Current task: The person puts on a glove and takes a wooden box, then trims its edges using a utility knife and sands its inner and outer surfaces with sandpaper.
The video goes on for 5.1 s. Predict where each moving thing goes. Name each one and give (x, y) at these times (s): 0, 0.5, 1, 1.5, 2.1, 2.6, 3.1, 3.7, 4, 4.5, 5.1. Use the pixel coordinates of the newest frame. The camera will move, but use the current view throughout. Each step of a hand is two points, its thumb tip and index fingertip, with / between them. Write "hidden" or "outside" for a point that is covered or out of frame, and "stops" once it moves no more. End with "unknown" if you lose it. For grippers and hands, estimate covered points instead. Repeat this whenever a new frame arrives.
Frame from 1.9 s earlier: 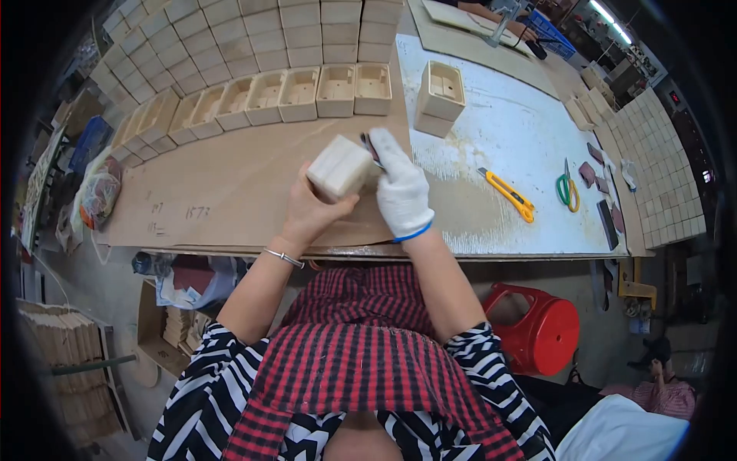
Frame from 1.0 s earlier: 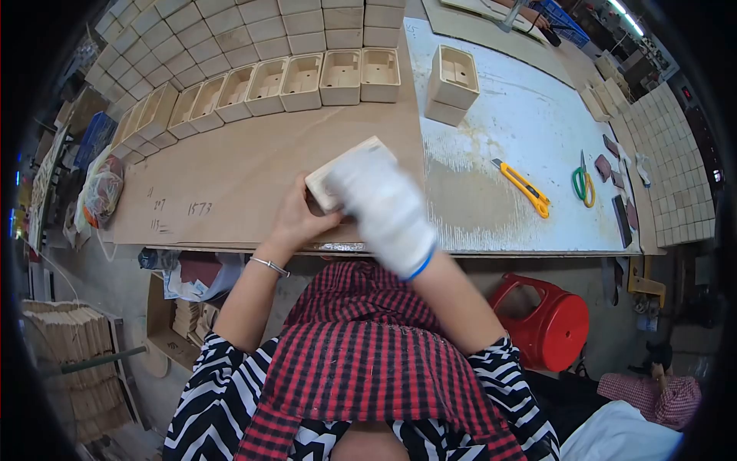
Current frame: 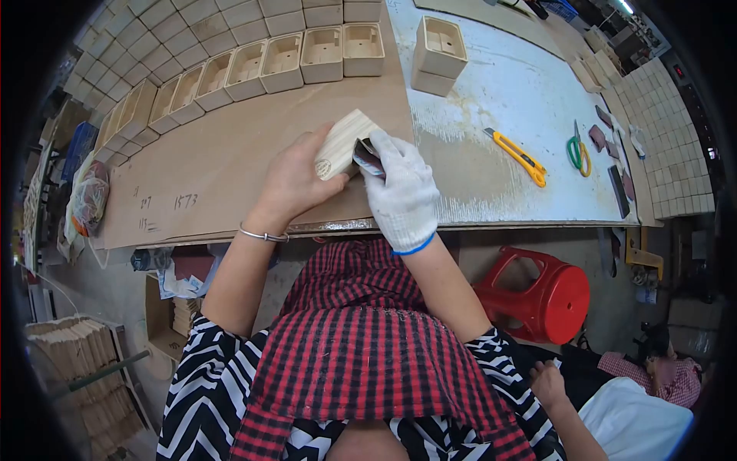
maroon folded sandpaper: (367, 158) (360, 163) (359, 160) (358, 165) (389, 175) (391, 190) (366, 149) (411, 157) (421, 176) stops
yellow utility knife: (517, 157) (517, 157) (517, 157) (517, 157) (517, 157) (517, 157) (517, 157) (517, 157) (504, 148) (514, 145) (368, 131)
left hand: (343, 177)/(330, 122) (344, 176)/(333, 124) (341, 177)/(330, 122) (341, 175)/(331, 120) (341, 176)/(330, 121) (342, 174)/(329, 120) (341, 175)/(330, 122) (326, 146)/(326, 118) (323, 144)/(324, 116) (322, 146)/(323, 116) (329, 154)/(322, 119)
right hand: (391, 166)/(380, 135) (376, 170)/(367, 148) (377, 170)/(370, 153) (367, 156)/(365, 142) (383, 154)/(385, 153) (375, 164)/(375, 159) (373, 159)/(369, 149) (425, 145)/(423, 119) (502, 155)/(507, 139) (506, 149)/(506, 134) (366, 141)/(380, 130)

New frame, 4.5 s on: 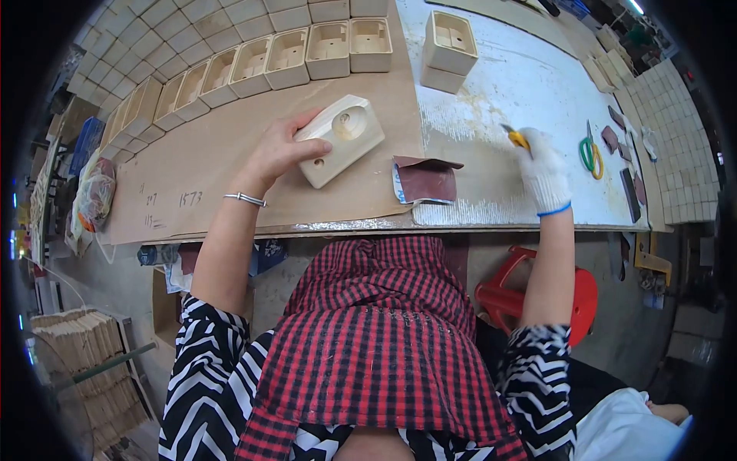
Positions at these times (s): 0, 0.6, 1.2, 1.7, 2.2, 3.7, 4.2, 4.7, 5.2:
hollow wooden box: (339, 141) (338, 143) (337, 141) (338, 141) (348, 140) (365, 144) (350, 146) (353, 141) (348, 136)
maroon folded sandpaper: (426, 181) (426, 181) (426, 181) (426, 181) (426, 181) (421, 169) (423, 160) (375, 156) (363, 161)
yellow utility knife: (525, 145) (374, 130) (381, 130) (386, 117) (472, 136) (492, 159) stops
left hand: (327, 145)/(329, 114) (334, 153)/(328, 117) (330, 149)/(328, 117) (329, 146)/(328, 115) (332, 169)/(335, 115) (351, 157)/(361, 109) (345, 141)/(339, 117) (346, 138)/(334, 111) (342, 131)/(330, 110)
right hand: (518, 150)/(517, 134) (372, 140)/(387, 128) (380, 134)/(391, 128) (385, 122)/(392, 120) (468, 137)/(478, 123) (421, 188)/(426, 172) (415, 179)/(417, 160) (377, 157)/(378, 147) (365, 144)/(365, 133)

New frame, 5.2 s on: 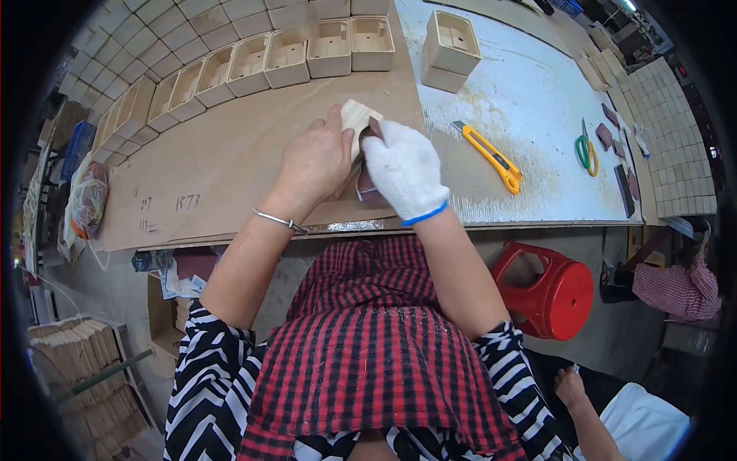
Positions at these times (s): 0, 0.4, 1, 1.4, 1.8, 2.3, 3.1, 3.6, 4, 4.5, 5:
hollow wooden box: (354, 136) (356, 141) (361, 145) (362, 145) (349, 164) (355, 150) (358, 145) (354, 153) (355, 152) (359, 147) (354, 154)
maroon folded sandpaper: (368, 161) (375, 177) (419, 130) (410, 145) (406, 122) (405, 171) (409, 159) (365, 138) (372, 162) (411, 163) (372, 141)
left hand: (348, 131)/(334, 109) (349, 133)/(339, 111) (346, 135)/(340, 112) (348, 132)/(342, 110) (346, 136)/(343, 116) (354, 137)/(343, 112) (356, 123)/(352, 121) (353, 124)/(350, 118) (355, 128)/(353, 116) (367, 138)/(349, 119) (356, 134)/(357, 119)
right hand: (372, 144)/(371, 133) (375, 155)/(375, 140) (407, 147)/(394, 120) (415, 157)/(400, 133) (395, 155)/(392, 132) (408, 186)/(406, 170) (418, 167)/(411, 146) (377, 155)/(375, 142) (388, 168)/(382, 156) (413, 169)/(409, 149) (383, 159)/(381, 141)

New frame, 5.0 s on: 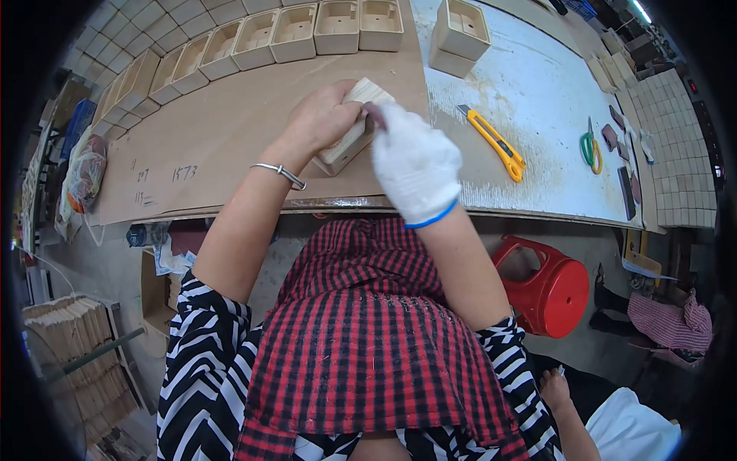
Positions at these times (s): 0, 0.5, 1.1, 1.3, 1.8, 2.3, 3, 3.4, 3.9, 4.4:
hollow wooden box: (356, 129) (353, 127) (368, 129) (375, 125) (380, 125) (351, 112) (330, 129) (330, 138) (327, 140) (356, 137)
maroon folded sandpaper: (375, 115) (364, 114) (378, 88) (395, 133) (409, 87) (381, 87) (363, 109) (372, 138) (355, 121) (381, 115)
left hand: (359, 108)/(361, 95) (351, 104)/(364, 92) (379, 128)/(362, 108) (379, 129)/(364, 110) (386, 131)/(366, 106) (358, 136)/(337, 109) (335, 163)/(320, 121) (305, 124)/(319, 122) (300, 124)/(317, 123) (331, 111)/(327, 127)
right hand: (385, 133)/(384, 116) (383, 128)/(376, 118) (382, 110)/(383, 86) (393, 126)/(392, 100) (420, 105)/(413, 84) (387, 109)/(381, 68) (370, 131)/(351, 85) (383, 147)/(359, 97) (389, 142)/(365, 85) (400, 122)/(389, 87)

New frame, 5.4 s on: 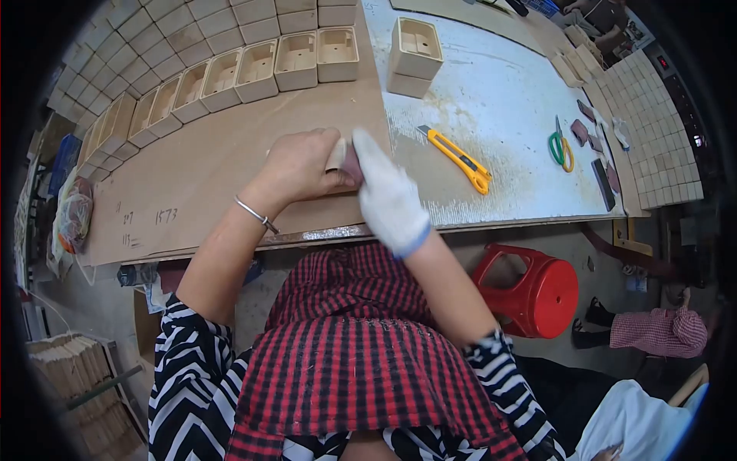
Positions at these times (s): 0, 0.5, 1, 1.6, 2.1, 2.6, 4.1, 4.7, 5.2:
hollow wooden box: (337, 159) (341, 160) (322, 164) (331, 168) (323, 168) (333, 163) (320, 159) (310, 162) (310, 161)
maroon folded sandpaper: (351, 165) (351, 187) (413, 151) (360, 158) (378, 127) stops
yellow utility knife: (457, 159) (457, 159) (457, 159) (457, 159) (432, 133) (416, 160) (399, 165) (391, 158) (395, 152)
left hand: (341, 174)/(328, 149) (348, 181)/(327, 152) (342, 214)/(331, 164) (325, 201)/(316, 143) (314, 203)/(287, 139) (332, 189)/(335, 101) (313, 182)/(313, 103) (298, 183)/(297, 109) (298, 181)/(298, 106)
right hand: (370, 182)/(364, 137) (367, 190)/(363, 146) (415, 160)/(406, 125) (379, 170)/(353, 152) (427, 137)/(429, 104) (418, 167)/(418, 153) (397, 171)/(396, 155) (387, 166)/(384, 151) (391, 162)/(389, 147)

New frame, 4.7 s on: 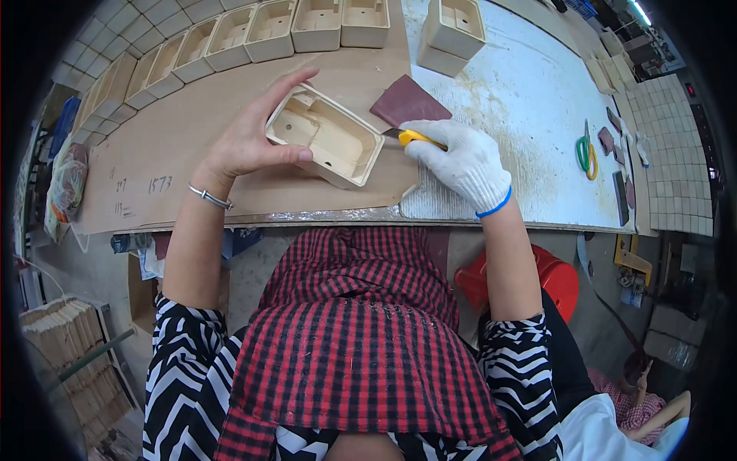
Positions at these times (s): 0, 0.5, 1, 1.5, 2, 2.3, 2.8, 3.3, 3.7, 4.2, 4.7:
hollow wooden box: (326, 136) (326, 134) (325, 132) (318, 141) (320, 151) (328, 151) (335, 147) (344, 147) (336, 156) (339, 152) (343, 162)
yellow utility knife: (417, 139) (421, 133) (416, 139) (417, 136) (391, 123) (367, 118) (362, 105) (379, 109) (383, 120) (382, 92) (386, 123)
left hand: (310, 159)/(315, 73) (310, 157)/(317, 70) (305, 155)/(316, 69) (299, 168)/(301, 79) (300, 182)/(289, 104) (314, 183)/(298, 100) (328, 172)/(316, 89) (334, 166)/(330, 82) (328, 155)/(341, 87) (333, 148)/(354, 89) (337, 153)/(362, 98)
right hand: (412, 150)/(410, 131) (418, 145)/(416, 128) (416, 145)/(412, 127) (416, 145)/(414, 125) (397, 131)/(390, 104) (378, 127)/(370, 101) (373, 113)/(363, 85) (394, 119)/(383, 96) (400, 130)/(384, 104) (406, 97)/(393, 72) (400, 127)/(387, 106)

